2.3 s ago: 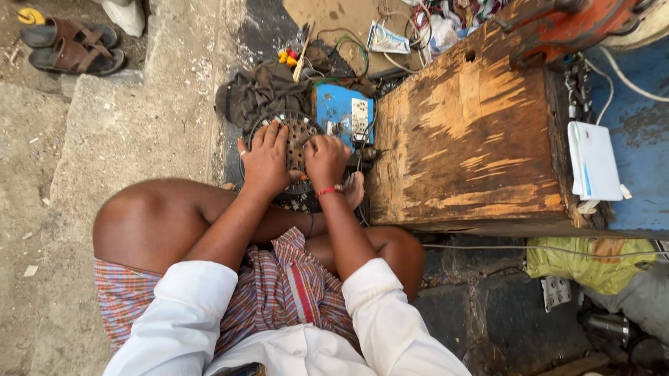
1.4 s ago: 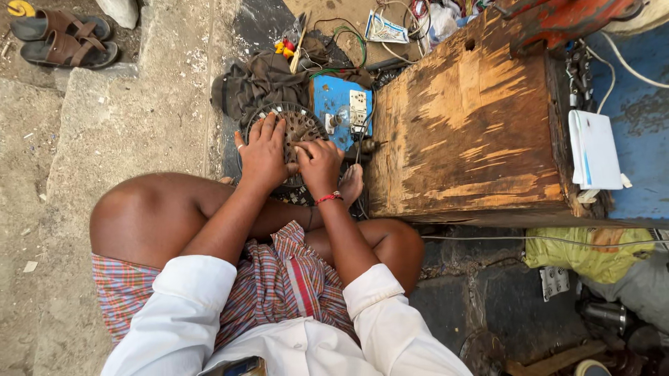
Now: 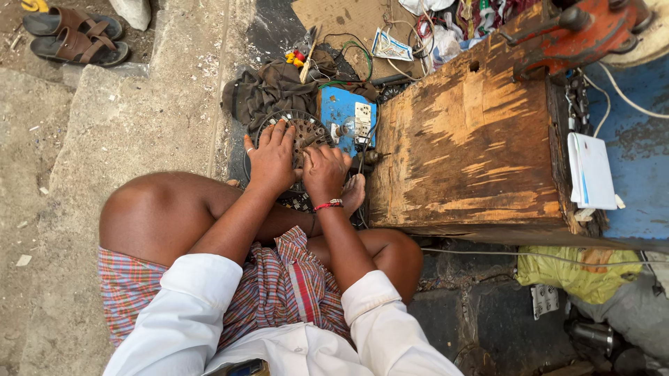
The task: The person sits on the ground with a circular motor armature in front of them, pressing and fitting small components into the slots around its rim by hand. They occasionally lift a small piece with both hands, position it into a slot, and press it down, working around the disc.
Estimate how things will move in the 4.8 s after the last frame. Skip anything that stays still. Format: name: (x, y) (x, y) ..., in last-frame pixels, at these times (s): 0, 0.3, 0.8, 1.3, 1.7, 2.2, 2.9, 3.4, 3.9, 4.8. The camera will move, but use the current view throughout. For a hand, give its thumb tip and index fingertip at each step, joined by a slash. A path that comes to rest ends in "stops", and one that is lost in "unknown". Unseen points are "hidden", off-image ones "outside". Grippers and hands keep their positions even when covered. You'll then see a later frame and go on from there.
right hand: (305, 155)/(306, 152) (312, 153)/(313, 149) (308, 151)/(308, 148) (308, 154)/(308, 151) (302, 158)/(302, 152) (306, 158)/(304, 153) (306, 151)/(305, 148) (304, 152)/(304, 149) (302, 153)/(303, 149) (324, 153)/(324, 150)

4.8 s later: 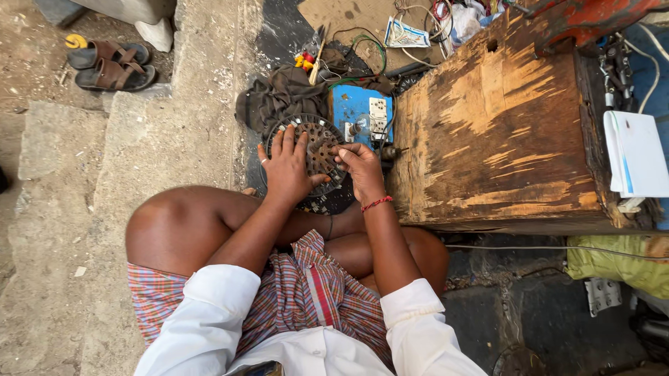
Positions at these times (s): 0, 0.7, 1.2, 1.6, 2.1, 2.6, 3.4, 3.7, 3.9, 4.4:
left hand: (326, 182)/(302, 133) (324, 168)/(323, 157) (322, 165)/(321, 158) (320, 166)/(321, 159) (301, 153)/(300, 140) (310, 162)/(304, 137) (313, 166)/(305, 136) (313, 166)/(304, 136) (316, 172)/(304, 137) (315, 172)/(304, 137)
right hand: (343, 152)/(343, 150) (337, 158)/(333, 157) (328, 163)/(326, 159) (329, 163)/(327, 160) (325, 157)/(327, 153) stops

